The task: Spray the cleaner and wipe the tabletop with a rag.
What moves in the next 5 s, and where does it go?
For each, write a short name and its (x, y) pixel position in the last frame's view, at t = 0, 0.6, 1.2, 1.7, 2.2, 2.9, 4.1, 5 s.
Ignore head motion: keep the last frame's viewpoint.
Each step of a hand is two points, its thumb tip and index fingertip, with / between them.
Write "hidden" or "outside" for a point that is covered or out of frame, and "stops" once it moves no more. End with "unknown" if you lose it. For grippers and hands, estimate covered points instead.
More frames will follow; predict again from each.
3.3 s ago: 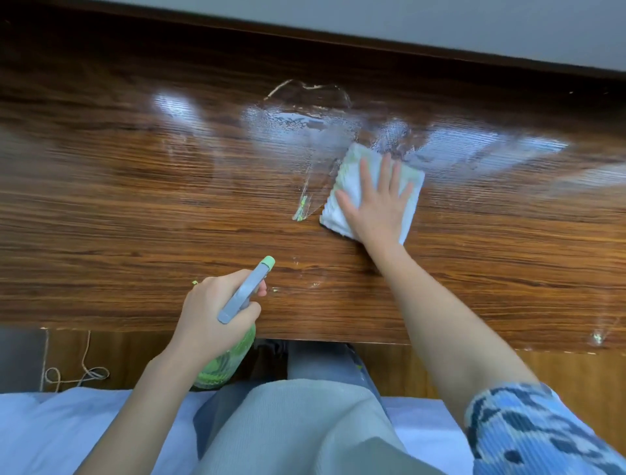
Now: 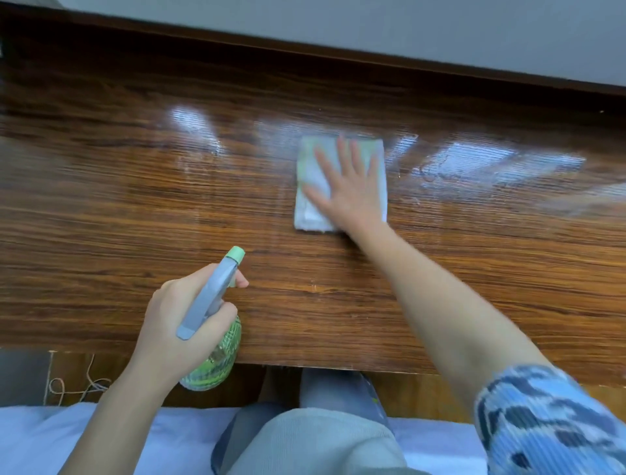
white cleaning rag: (340, 184) (320, 282) (324, 306) (328, 309) (318, 322) (306, 269) (368, 331) (343, 273)
green spray bottle: hidden hidden (116, 342) (151, 366) stops
right hand: (307, 187)/(319, 151) (290, 294)/(294, 255) (311, 265)/(299, 248) (312, 278)/(308, 276) (331, 299)/(350, 296) (401, 257)/(402, 272) (386, 315)/(380, 322) (298, 294)/(318, 254)

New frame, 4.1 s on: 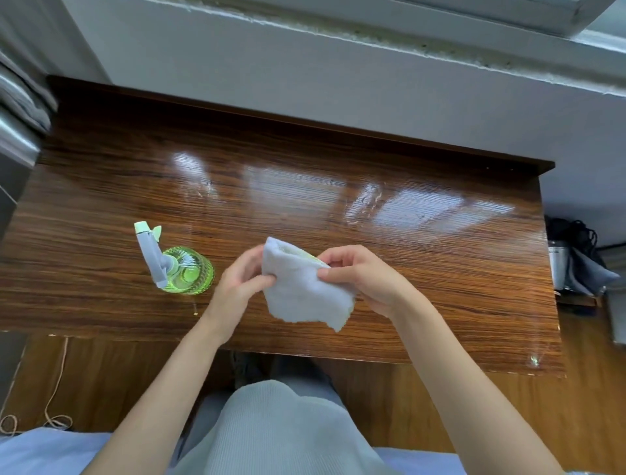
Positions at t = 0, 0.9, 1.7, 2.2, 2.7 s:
white cleaning rag: (305, 286) (302, 275) (362, 306) (263, 262) (285, 290)
green spray bottle: (176, 266) (176, 266) (141, 241) (100, 206) (52, 252)
left hand: (278, 277)/(280, 249) (183, 307)/(145, 293) (186, 254)/(173, 223) (150, 250)/(144, 217) (124, 273)/(145, 239)
right hand: (315, 273)/(311, 277) (266, 290)/(284, 260) (333, 302)/(360, 280) (237, 268)/(245, 240) (259, 289)/(275, 266)

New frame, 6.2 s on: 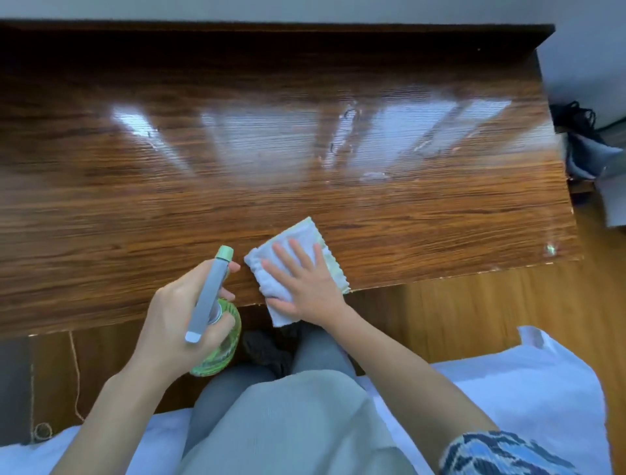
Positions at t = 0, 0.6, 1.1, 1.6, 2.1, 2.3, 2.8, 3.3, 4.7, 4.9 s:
white cleaning rag: (296, 270) (389, 261) (316, 265) (225, 270) (392, 232) (454, 208) (547, 118) (566, 110) (533, 79) (516, 85)
green spray bottle: (215, 323) (250, 313) (213, 335) (172, 359) (284, 304) (341, 266) (439, 157) (428, 76) (417, 67) (417, 67)
left hand: (225, 316)/(239, 269) (275, 292)/(279, 246) unknown
right hand: (271, 295)/(270, 259) (364, 290)/(361, 255) unknown

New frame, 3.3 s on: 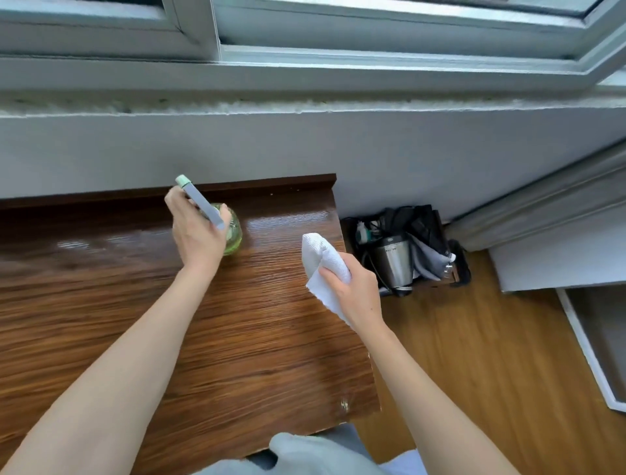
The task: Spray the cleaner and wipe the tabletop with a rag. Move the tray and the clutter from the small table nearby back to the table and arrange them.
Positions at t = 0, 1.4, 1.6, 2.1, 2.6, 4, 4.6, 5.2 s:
white cleaning rag: (325, 272) (298, 239) (290, 239) (292, 225) (292, 220) (285, 227) stops
green spray bottle: (219, 223) (207, 215) (207, 215) (207, 215) (207, 215) (207, 215) (207, 215) hidden
left hand: (225, 207)/(193, 193) (284, 222)/(292, 205) (274, 219)/(280, 209) (288, 254)/(289, 226) (294, 238)/(285, 208) (439, 413)/(436, 379) (482, 366)/(465, 343) (460, 286)/(441, 272)
right hand: (324, 268)/(325, 256) (320, 230)/(307, 234) (316, 233)/(320, 220) (303, 243)/(306, 218) (296, 237)/(302, 209) (445, 402)/(449, 376) (506, 349)/(498, 326) (495, 280)/(488, 267)

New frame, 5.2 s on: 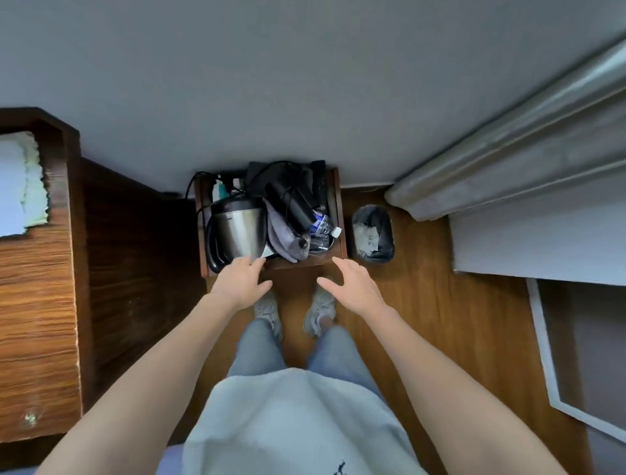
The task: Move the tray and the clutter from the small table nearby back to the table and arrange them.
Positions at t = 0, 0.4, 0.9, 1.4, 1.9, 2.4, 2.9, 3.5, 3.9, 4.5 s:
left hand: (271, 278)/(262, 256) (242, 242)/(210, 227) (230, 229)/(214, 205) (227, 225)/(215, 204) (220, 221)/(207, 204) (218, 223)/(207, 210) (221, 223)/(211, 210) (224, 221)/(211, 210) (223, 221)/(212, 209) (230, 217)/(223, 200)
right hand: (319, 276)/(334, 255) (311, 230)/(328, 215) (305, 207)/(323, 196) (304, 204)/(320, 193) (303, 203)/(318, 193) (304, 202)/(319, 194) (305, 203)/(319, 195) (302, 202)/(318, 196) (302, 201)/(318, 195) (303, 202)/(315, 200)

